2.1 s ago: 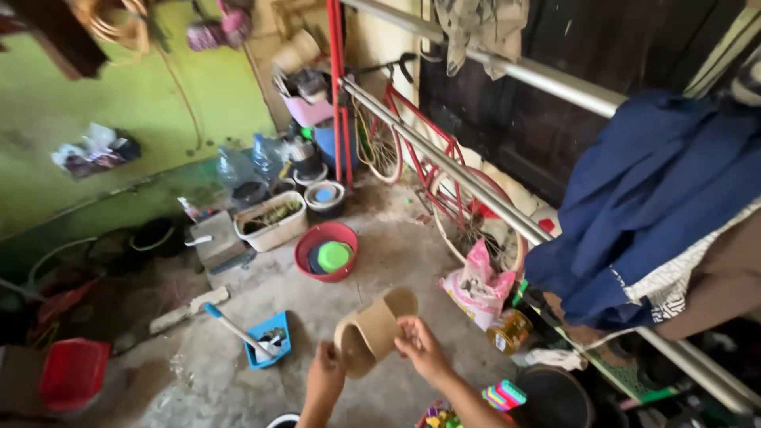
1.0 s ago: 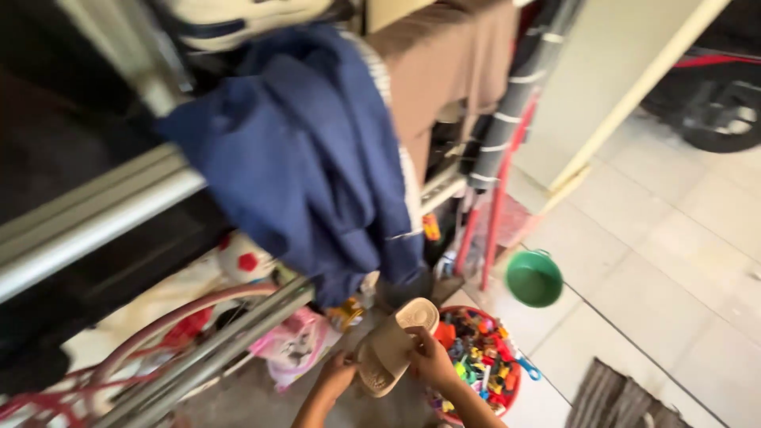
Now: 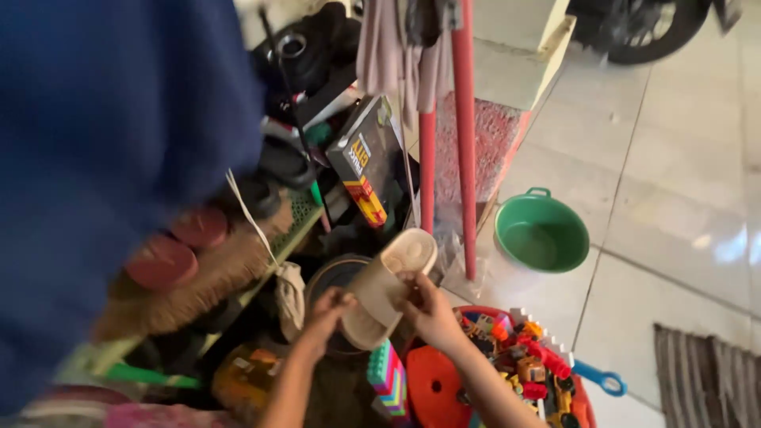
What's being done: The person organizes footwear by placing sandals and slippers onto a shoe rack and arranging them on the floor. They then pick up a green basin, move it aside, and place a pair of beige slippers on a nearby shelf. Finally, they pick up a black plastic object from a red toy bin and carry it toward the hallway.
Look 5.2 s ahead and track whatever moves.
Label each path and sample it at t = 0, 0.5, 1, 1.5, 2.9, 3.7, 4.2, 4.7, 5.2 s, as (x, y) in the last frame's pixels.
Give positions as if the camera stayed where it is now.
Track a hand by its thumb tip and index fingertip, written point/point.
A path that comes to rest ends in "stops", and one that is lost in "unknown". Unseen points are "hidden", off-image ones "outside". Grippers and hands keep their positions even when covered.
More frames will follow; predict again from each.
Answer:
beige slide sandal: (386, 289) (228, 279) (70, 288) (84, 318) stops
round black pan: (335, 291) (335, 291) (335, 291) (335, 291) (335, 291) (335, 291) (353, 303) (329, 322) (261, 378)
left hand: (353, 303)/(352, 301) (224, 297)/(212, 284) (105, 296)/(97, 310) (244, 364)/(223, 362) (253, 370)/(250, 369) (323, 327)/(309, 321) (334, 337)/(319, 341) (309, 322)/(303, 317) (195, 400)/(183, 398)
right hand: (399, 304)/(400, 282) (322, 348)/(329, 305) (308, 362)/(307, 339) (329, 374)/(328, 354) (276, 422)/(259, 399) (344, 386)/(352, 370) (345, 400)/(354, 381) (337, 407)/(343, 389) (326, 393)/(339, 374)

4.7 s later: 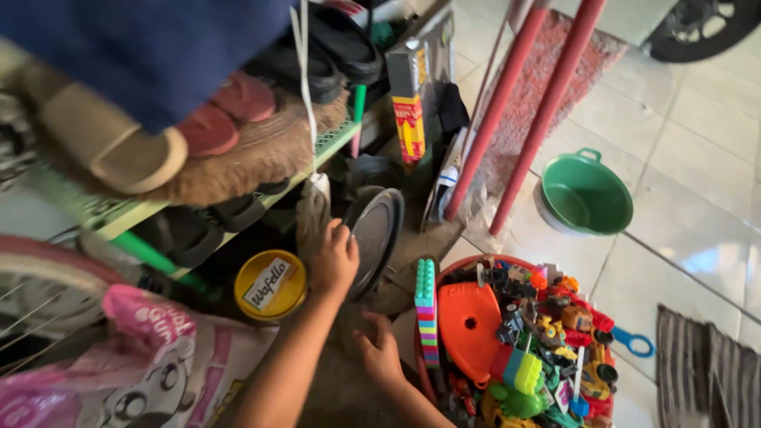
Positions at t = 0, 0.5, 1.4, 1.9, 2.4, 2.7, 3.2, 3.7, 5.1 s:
round black pan: (371, 241) (279, 293) (252, 327) (213, 319) (189, 343) (194, 352) (204, 336) (273, 371) (326, 403)
olive green flip-flop: (349, 322) (349, 322) (349, 322) (349, 318) (368, 322) (411, 313) (167, 49) (163, 105) (163, 105)
olive green flip-flop: hidden hidden (328, 342) (328, 342) (328, 342) (328, 342) (328, 342) (328, 342) (407, 291)
left hand: (351, 236)/(345, 230) (203, 303)/(188, 298) (180, 307)/(167, 299) (134, 302)/(118, 292) (119, 318)/(103, 306) (135, 315)/(114, 301) (105, 314)/(88, 307) (218, 322)/(210, 305) (292, 335)/(291, 323)
right hand: (357, 335)/(364, 319) (346, 320)/(358, 304) (365, 314)/(365, 304) (371, 296)/(359, 290) (381, 288)/(373, 288) (402, 272)/(391, 272) (213, 13)/(194, 8) (306, 127)/(300, 111) (398, 304)/(405, 303)

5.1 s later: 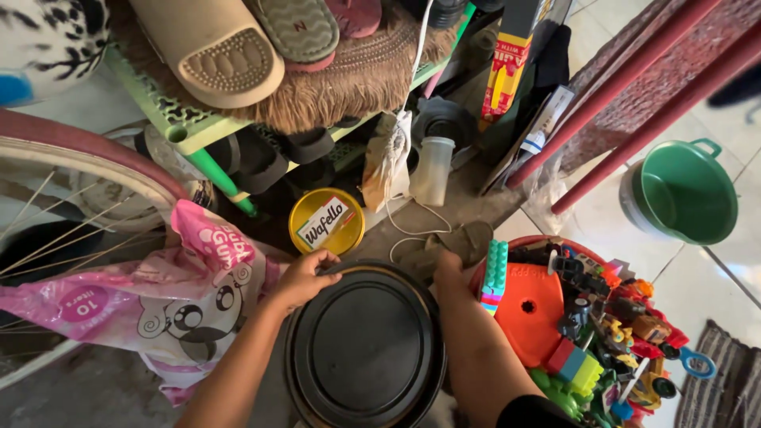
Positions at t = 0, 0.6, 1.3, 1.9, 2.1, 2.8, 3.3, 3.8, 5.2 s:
round black pan: (366, 347) (371, 352) (363, 348) (362, 354) (369, 346) (372, 334) (380, 353) (376, 348) (384, 341)
olive green flip-flop: (449, 250) (464, 161) outside outside stops
white printed drawstring bag: (386, 163) (386, 163) (386, 163) (386, 163) (386, 163) (429, 176) (690, 45) outside (646, 11)
left hand: (341, 276)/(340, 264) (339, 272)/(337, 262) (336, 270)/(334, 260) (337, 273)/(335, 263) (341, 268)/(338, 258) (342, 268)/(338, 259) (351, 271)/(350, 260) (349, 263)/(348, 252) (331, 280)/(329, 270)
right hand: (435, 259)/(441, 260) (442, 187)/(470, 172) outside (413, 57)/(411, 36) (421, 148)/(424, 132) (445, 150)/(457, 156) (726, 55)/(749, 32) outside outside

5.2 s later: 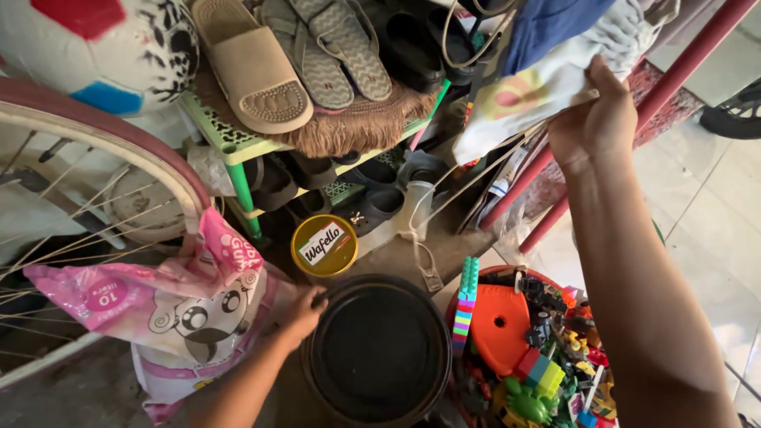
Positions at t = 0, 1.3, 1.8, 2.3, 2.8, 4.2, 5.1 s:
round black pan: (376, 350) (381, 385) (381, 385) (381, 385) (381, 385) hidden hidden
white printed drawstring bag: (549, 83) (458, 119) (535, 130) (442, 158) (433, 181) hidden hidden
small black clog: (372, 210) (372, 210) (372, 210) (372, 210) (372, 210) (372, 210) (398, 195)
left hand: (326, 301)/(323, 292) (407, 242)/(371, 183) (341, 192)/(345, 197) (413, 154)/(425, 139) (450, 191)/(437, 132) (393, 98)/(385, 91) (412, 191)/(408, 180)
right hand: (599, 57)/(586, 37) (494, 114)/(485, 89) (580, 120)/(589, 87) (461, 167)/(475, 125) (438, 179)/(449, 145) (527, 178)/(531, 165) (497, 194)/(497, 185)

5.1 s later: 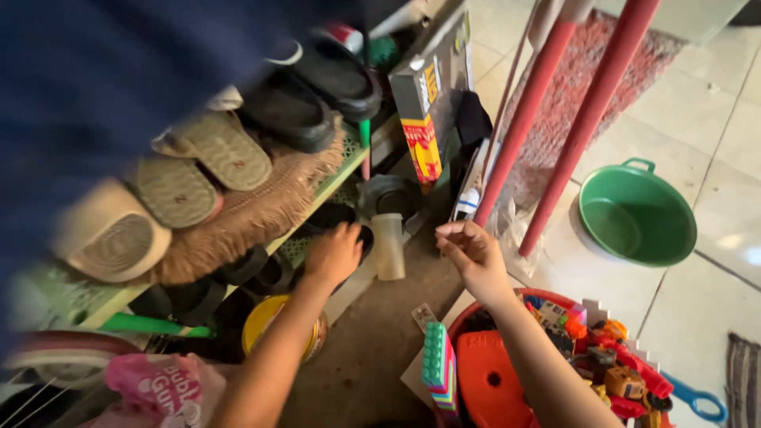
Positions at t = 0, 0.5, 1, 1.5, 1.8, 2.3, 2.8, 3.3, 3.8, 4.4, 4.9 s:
small black clog: (354, 245) (349, 259) (349, 266) (372, 292) (365, 289) (329, 260) (324, 227) (319, 198) stops
small black clog: (328, 218) (328, 218) (332, 230) (346, 247) (343, 246) (362, 196) (336, 156) stops
left hand: (359, 245)/(353, 233) (352, 278)/(342, 263) (321, 238)/(326, 229) (350, 289)/(360, 274) (336, 295)/(341, 277) (364, 199)/(332, 195) (337, 140)/(318, 130) (326, 214)/(298, 186) (293, 224)/(284, 210) (228, 315)/(223, 298) (269, 334)/(248, 314)
right hand: (443, 243)/(440, 232) (467, 260)/(465, 251) (455, 259)/(452, 248) (452, 258)/(449, 247) (463, 266)/(461, 255) (474, 271)/(471, 260) (476, 272)/(474, 263) (469, 265)/(466, 255) (478, 286)/(475, 275) (409, 324)/(403, 312) (345, 385)/(340, 374)

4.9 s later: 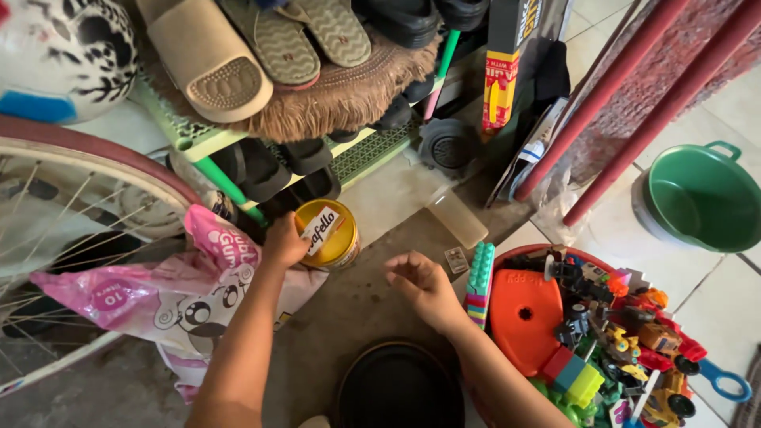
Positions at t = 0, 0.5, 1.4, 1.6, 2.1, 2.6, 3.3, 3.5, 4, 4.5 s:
yellow Wafello tin: (326, 233) (341, 235) (362, 199) stops
translucent plastic cup: (457, 218) (457, 218) (457, 218) (457, 218) (457, 218) (457, 218) (457, 218) (457, 218) (457, 218) (462, 242)
dark grey plastic part: (449, 147) (449, 147) (449, 147) (449, 147) (447, 146) (441, 149) (465, 157) (525, 185) (593, 190) (597, 211)
left hand: (311, 239)/(295, 216) (334, 238)/(311, 209) (368, 226)/(346, 184) (373, 223)/(357, 178) (465, 184)/(460, 169) (473, 193)/(465, 174) (443, 159)/(456, 145) (494, 179)/(518, 176) (430, 221)/(416, 198) (441, 227)/(431, 221)
right hand: (391, 279)/(388, 268) (419, 264)/(419, 253) (486, 228)/(484, 218) (504, 221)/(503, 211) (533, 224)/(536, 215) (552, 237)/(555, 229) (536, 231)/(547, 211) (530, 211)/(552, 173) (581, 228)/(600, 217) (595, 253)/(614, 238)

